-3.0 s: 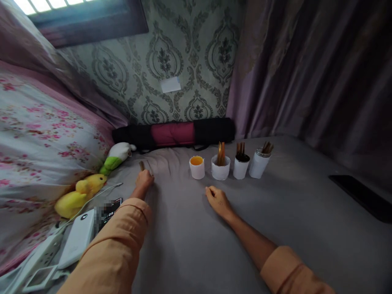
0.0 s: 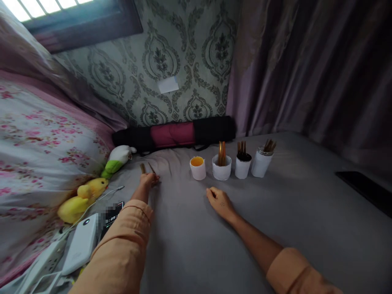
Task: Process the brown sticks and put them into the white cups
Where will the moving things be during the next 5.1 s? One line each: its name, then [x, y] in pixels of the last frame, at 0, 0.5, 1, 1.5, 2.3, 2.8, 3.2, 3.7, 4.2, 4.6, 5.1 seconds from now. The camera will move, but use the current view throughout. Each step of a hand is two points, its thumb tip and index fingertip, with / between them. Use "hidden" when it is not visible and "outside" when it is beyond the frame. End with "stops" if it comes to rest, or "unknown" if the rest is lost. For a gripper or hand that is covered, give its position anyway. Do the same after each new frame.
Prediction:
brown stick with gold tip: hidden [157, 172] [161, 174] [171, 177] [183, 181] [195, 178] [204, 181] [208, 184] [211, 184] [209, 185] [207, 188]
right hand: [208, 190]/[210, 199] [208, 190]/[211, 199] [208, 190]/[211, 199] [208, 190]/[208, 199] [206, 190]/[205, 196] [207, 191]/[204, 191] [206, 192]/[202, 189] [204, 193]/[201, 191] [203, 192]/[202, 192] [202, 194]/[201, 193] [201, 196]/[200, 195]

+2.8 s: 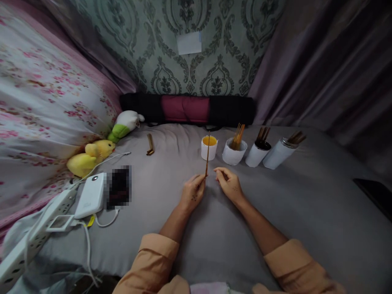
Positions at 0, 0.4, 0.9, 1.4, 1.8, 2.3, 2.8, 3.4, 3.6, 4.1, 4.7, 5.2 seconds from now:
brown stick with gold tip: [208, 157] [216, 162] [220, 165] [223, 166] [221, 167] [219, 169] [214, 174] [211, 177] stops
left hand: [205, 180]/[212, 175] [206, 184]/[213, 177] [206, 185]/[212, 179] [205, 185]/[209, 182] [205, 184]/[209, 181] [168, 180]/[170, 178] [170, 184]/[170, 179] [147, 185]/[149, 184] [133, 186]/[130, 184] [136, 185]/[134, 185] [198, 197]/[202, 195] [197, 197]/[200, 196]
right hand: [218, 172]/[214, 171] [218, 172]/[213, 169] [216, 173]/[212, 170] [214, 172]/[212, 172] [213, 174]/[211, 173] [212, 176]/[209, 175] [209, 179]/[206, 180] [206, 181]/[204, 183] [206, 182]/[204, 183] [204, 182]/[203, 184] [204, 183]/[202, 184] [212, 172]/[209, 171]

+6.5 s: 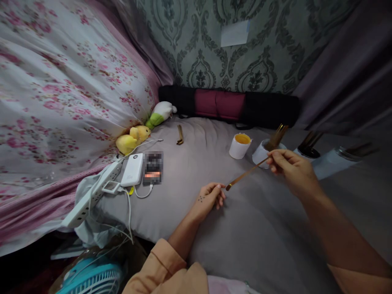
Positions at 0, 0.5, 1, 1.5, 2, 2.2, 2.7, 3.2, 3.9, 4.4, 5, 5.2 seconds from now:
brown stick with gold tip: [250, 171] [295, 143] [333, 116] [293, 129] [278, 137] [274, 138] [275, 139] [275, 138] [276, 138] hidden hidden hidden
left hand: [222, 184]/[226, 187] [209, 179]/[213, 179] stops
right hand: [274, 153]/[269, 155] [343, 119]/[335, 122] outside/[386, 84] [313, 107]/[306, 111] [284, 122]/[279, 126] [282, 124]/[276, 128] [283, 123]/[278, 124] [282, 124]/[280, 120] [285, 121]/[280, 121] [265, 137]/[259, 141] [233, 169]/[229, 175] [232, 171]/[229, 177]

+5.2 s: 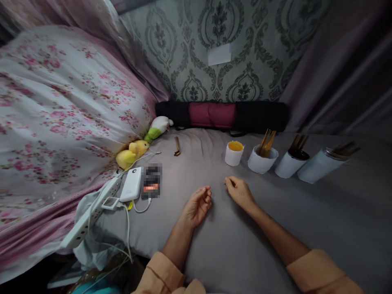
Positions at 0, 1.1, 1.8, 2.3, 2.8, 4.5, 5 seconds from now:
left hand: [206, 190]/[209, 188] [191, 160]/[190, 160] [179, 151]/[177, 151] stops

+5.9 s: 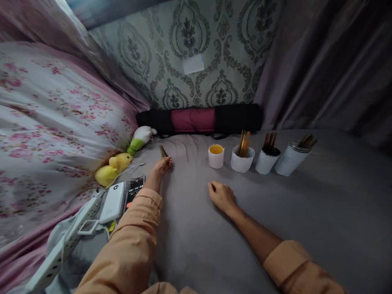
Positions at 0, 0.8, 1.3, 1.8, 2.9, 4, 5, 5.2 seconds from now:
brown stick with gold tip: [166, 155] [182, 160] [191, 167] [197, 171] [213, 170] [216, 175] [220, 172] [222, 170]
left hand: [171, 158]/[172, 158] [188, 169]/[189, 166] [201, 179]/[203, 176] [206, 184]/[208, 181] [209, 190]/[216, 184] [210, 192]/[215, 189] [214, 192]/[215, 187] [214, 193]/[216, 187]
right hand: [210, 184]/[211, 191] [210, 185]/[211, 190] [213, 178]/[211, 184] [216, 176]/[213, 181] [220, 176]/[216, 173] [215, 177]/[214, 176] [218, 176]/[216, 175] [218, 176]/[216, 175]

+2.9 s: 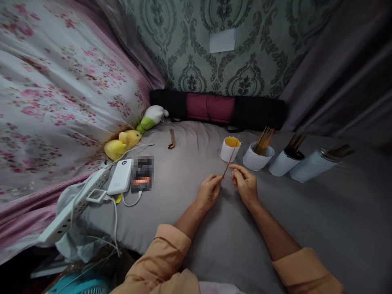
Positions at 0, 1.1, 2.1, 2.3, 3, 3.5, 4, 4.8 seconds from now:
brown stick with gold tip: [228, 163] [230, 169] [235, 166] [237, 164] [237, 170] [243, 170] [246, 172] [249, 175]
left hand: [221, 182]/[228, 178] [220, 184]/[226, 182] [226, 185]/[226, 180] [226, 186]/[227, 180] [230, 191]/[232, 186] [231, 193]/[233, 186] [233, 194]/[235, 189] [233, 195]/[235, 189]
right hand: [235, 170]/[230, 167] [230, 170]/[228, 170] [233, 170]/[230, 169] [234, 170]/[230, 169] [237, 171]/[233, 170] [247, 165]/[243, 164] [265, 155]/[258, 156] [276, 158]/[270, 163]

